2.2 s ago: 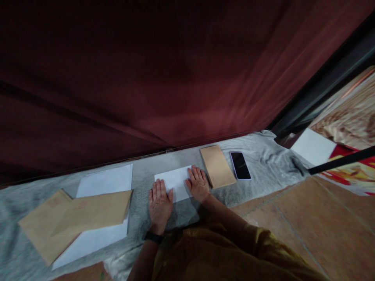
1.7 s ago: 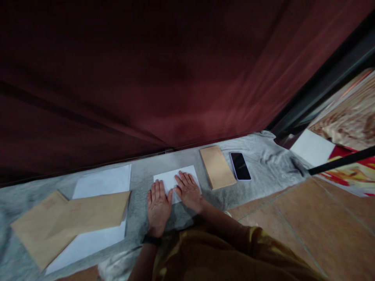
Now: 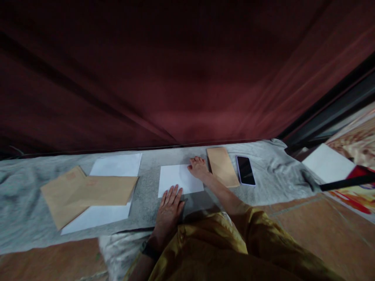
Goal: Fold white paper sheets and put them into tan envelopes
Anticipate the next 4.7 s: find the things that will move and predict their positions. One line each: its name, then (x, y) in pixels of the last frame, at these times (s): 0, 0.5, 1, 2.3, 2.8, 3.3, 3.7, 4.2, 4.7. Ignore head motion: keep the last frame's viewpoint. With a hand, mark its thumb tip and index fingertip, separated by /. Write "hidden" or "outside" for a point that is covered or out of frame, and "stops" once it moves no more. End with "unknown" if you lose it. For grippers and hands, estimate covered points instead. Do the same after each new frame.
left hand: (182, 202)/(182, 190) (177, 202)/(179, 191) (171, 195)/(172, 183) (184, 203)/(183, 190) (183, 203)/(182, 189) (189, 184)/(184, 173) (180, 191)/(174, 179) (184, 199)/(180, 185) (183, 207)/(177, 192)
right hand: (190, 166)/(190, 162) (193, 171)/(192, 170) (197, 177)/(196, 179) (179, 167)/(177, 160) (182, 180)/(181, 171) (186, 189)/(184, 177) (185, 189)/(184, 177) (185, 188)/(184, 177) (192, 190)/(194, 177)

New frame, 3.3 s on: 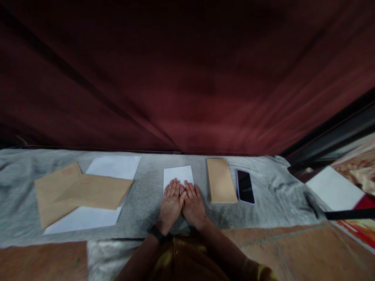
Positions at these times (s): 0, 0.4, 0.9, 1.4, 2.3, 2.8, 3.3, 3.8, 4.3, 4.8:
left hand: (184, 194)/(181, 182) (174, 201)/(169, 187) (177, 210)/(175, 194) (175, 220)/(170, 201) (188, 207)/(184, 190) (178, 206)/(171, 192) (179, 207)/(171, 192) (179, 201)/(175, 188) (189, 178)/(188, 170) (182, 179)/(177, 169)
right hand: (181, 199)/(180, 186) (180, 199)/(180, 186) (180, 198)/(180, 186) (187, 201)/(191, 187) (184, 215)/(184, 201) (183, 216)/(183, 201) (182, 193)/(181, 184) (184, 185)/(185, 174) stops

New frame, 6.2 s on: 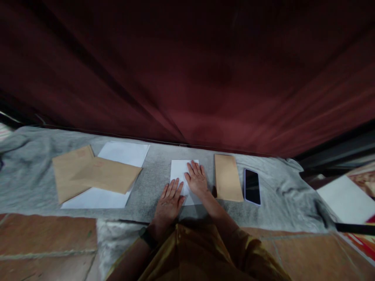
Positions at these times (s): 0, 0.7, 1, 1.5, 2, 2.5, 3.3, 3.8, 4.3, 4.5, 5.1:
left hand: (184, 198)/(184, 184) (182, 197)/(183, 184) (183, 198)/(183, 184) (175, 203)/(172, 188) (172, 200)/(172, 189) (174, 198)/(169, 185) (169, 200)/(164, 189) (188, 213)/(186, 193) (177, 201)/(189, 191) (178, 202)/(188, 192) (179, 207)/(186, 193)
right hand: (186, 174)/(188, 164) (188, 191)/(187, 179) (189, 197)/(189, 185) unknown

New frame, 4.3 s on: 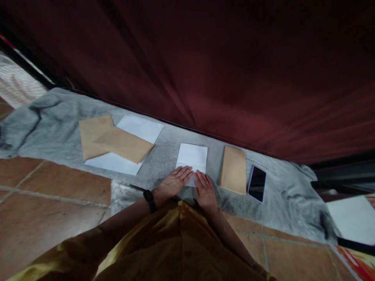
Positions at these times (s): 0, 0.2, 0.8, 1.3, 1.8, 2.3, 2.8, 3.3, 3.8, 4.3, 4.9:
left hand: (182, 181)/(194, 174) (182, 181)/(193, 175) (183, 186)/(191, 175) (182, 183)/(192, 176) (181, 184)/(190, 176) (182, 183)/(193, 175) (191, 171)/(197, 160) (185, 164)/(184, 150) (186, 181)/(190, 168) (192, 191)/(196, 177) (180, 191)/(180, 175)
right hand: (197, 187)/(194, 175) (198, 189)/(197, 177) (192, 171)/(189, 163) (194, 156)/(195, 147) (182, 156)/(184, 148) (198, 157)/(203, 149) (196, 166)/(200, 157) (196, 166)/(200, 157) (196, 167)/(200, 157) stops

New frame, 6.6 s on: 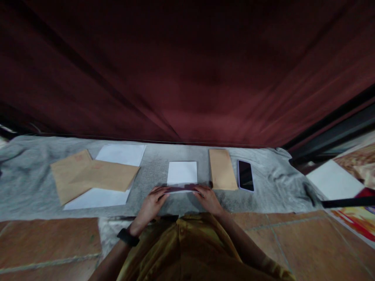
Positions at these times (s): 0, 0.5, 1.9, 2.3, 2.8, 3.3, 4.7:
left hand: (168, 194)/(171, 192) (168, 184)/(168, 187) (169, 177)/(169, 180) stops
right hand: (194, 192)/(190, 191) (196, 183)/(194, 185) (196, 178)/(195, 181) (196, 177)/(197, 179) (197, 175)/(197, 179) (196, 176)/(197, 180) (196, 177)/(196, 174)

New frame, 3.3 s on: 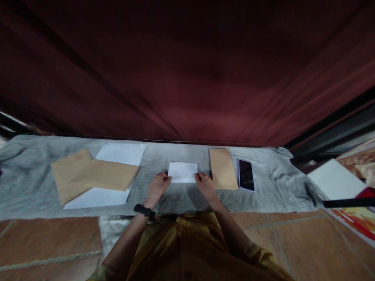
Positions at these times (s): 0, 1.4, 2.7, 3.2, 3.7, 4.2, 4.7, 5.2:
folded white paper sheet: (183, 173) (183, 173) (183, 172) (183, 172) (183, 174) (183, 172) (181, 165) (173, 171)
left hand: (170, 178)/(169, 182) (171, 175)/(168, 179) (177, 195)/(179, 182) (178, 179)/(174, 168) (182, 186)/(180, 174) (178, 184)/(185, 175) (179, 174)/(179, 169) (173, 175)/(175, 178)
right hand: (197, 176)/(197, 179) (196, 176)/(196, 174) (173, 179)/(175, 170) (187, 178)/(192, 168) (188, 178)/(192, 168) (193, 172)/(194, 166) (202, 169)/(201, 164) (186, 177)/(186, 170)

